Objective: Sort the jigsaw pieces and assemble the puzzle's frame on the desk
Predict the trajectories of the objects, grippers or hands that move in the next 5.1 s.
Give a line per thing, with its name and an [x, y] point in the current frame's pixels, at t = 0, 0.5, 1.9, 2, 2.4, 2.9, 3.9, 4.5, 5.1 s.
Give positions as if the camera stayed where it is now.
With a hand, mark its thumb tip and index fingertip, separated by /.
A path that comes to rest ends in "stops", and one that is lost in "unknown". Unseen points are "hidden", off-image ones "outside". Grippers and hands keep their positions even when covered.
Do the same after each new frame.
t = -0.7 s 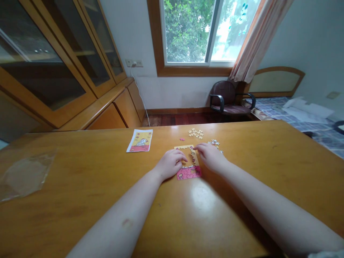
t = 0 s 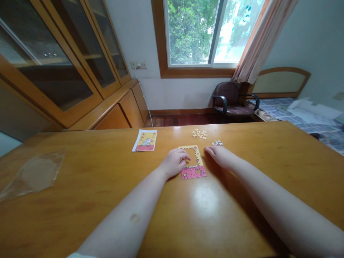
left hand: [184, 160]/[191, 162] [183, 160]/[191, 161] [187, 162]/[192, 164] [187, 162]/[192, 164] [188, 162]/[193, 164] [187, 164]/[193, 169] [190, 169]/[199, 169] [189, 164]/[193, 155] [188, 163]/[186, 149]
right hand: [206, 149]/[205, 155] [211, 165]/[211, 171] [200, 171]/[198, 172] [199, 172]/[197, 172] [199, 172]/[197, 173] [206, 168]/[210, 176] [203, 171]/[200, 172] [202, 172]/[199, 169] [200, 174]/[200, 156]

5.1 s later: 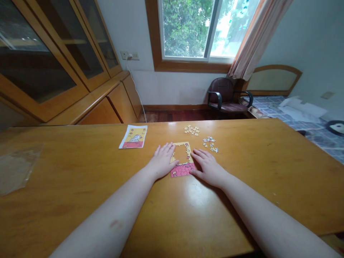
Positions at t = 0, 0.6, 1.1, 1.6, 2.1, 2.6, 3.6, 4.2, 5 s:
pile of white jigsaw pieces: [210, 144] [210, 144] [210, 144] [209, 143] hidden hidden [203, 154] stops
right hand: [190, 172]/[190, 153] [191, 175]/[191, 155] [194, 167]/[195, 152] [206, 147]/[213, 138] [199, 146]/[199, 136] [196, 153]/[193, 146] [211, 150]/[207, 151] [213, 151]/[208, 151] [210, 164]/[210, 161]

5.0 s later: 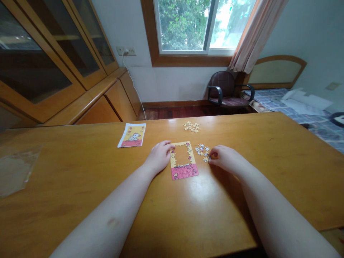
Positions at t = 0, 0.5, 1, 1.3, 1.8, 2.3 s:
right hand: [211, 161]/[210, 158] [209, 156]/[207, 155] [199, 155]/[198, 153] [201, 153]/[201, 154] [199, 155]/[199, 154] [201, 162]/[200, 160]

